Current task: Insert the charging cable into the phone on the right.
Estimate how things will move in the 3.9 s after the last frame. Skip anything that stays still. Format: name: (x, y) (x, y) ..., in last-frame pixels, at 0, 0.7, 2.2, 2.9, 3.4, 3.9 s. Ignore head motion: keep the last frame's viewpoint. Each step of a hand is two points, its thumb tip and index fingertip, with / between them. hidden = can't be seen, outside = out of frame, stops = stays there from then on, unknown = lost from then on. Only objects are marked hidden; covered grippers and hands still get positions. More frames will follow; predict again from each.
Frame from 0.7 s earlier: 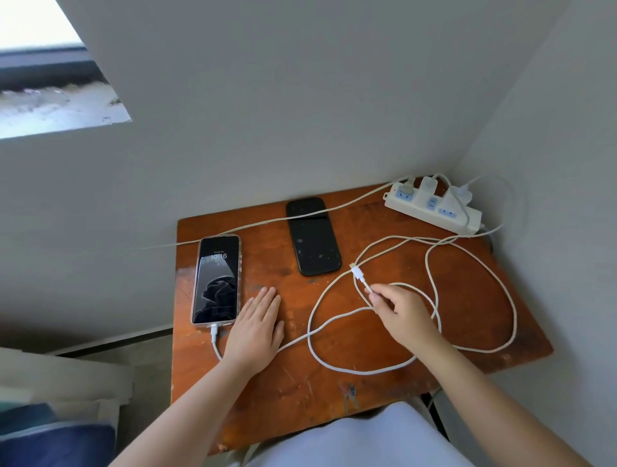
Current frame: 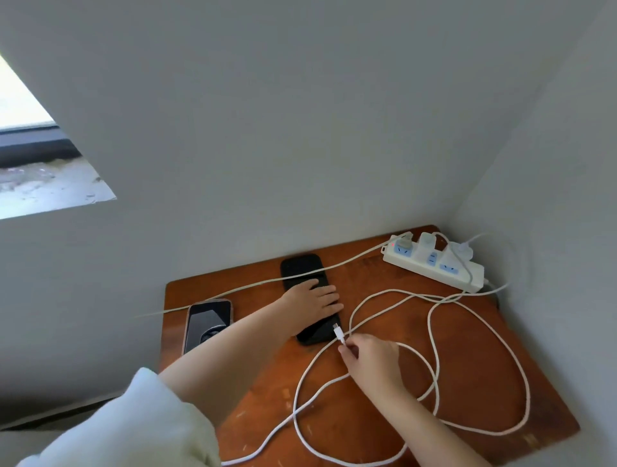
black smartphone in a dark case: (310, 299) (311, 327) (309, 339) (314, 338) (321, 328) (321, 328)
white charging cable: (340, 336) (356, 349) (360, 362) (334, 394) stops
left hand: (299, 319)/(342, 300) (311, 359)/(339, 303) (319, 371)/(338, 306) (298, 361)/(349, 339) (284, 339)/(290, 297) (292, 348)/(274, 320)
right hand: (337, 336)/(338, 333) (366, 367)/(364, 359) (367, 380)/(368, 380) (367, 383)/(364, 381) (364, 362)/(365, 334) (361, 357)/(364, 330)

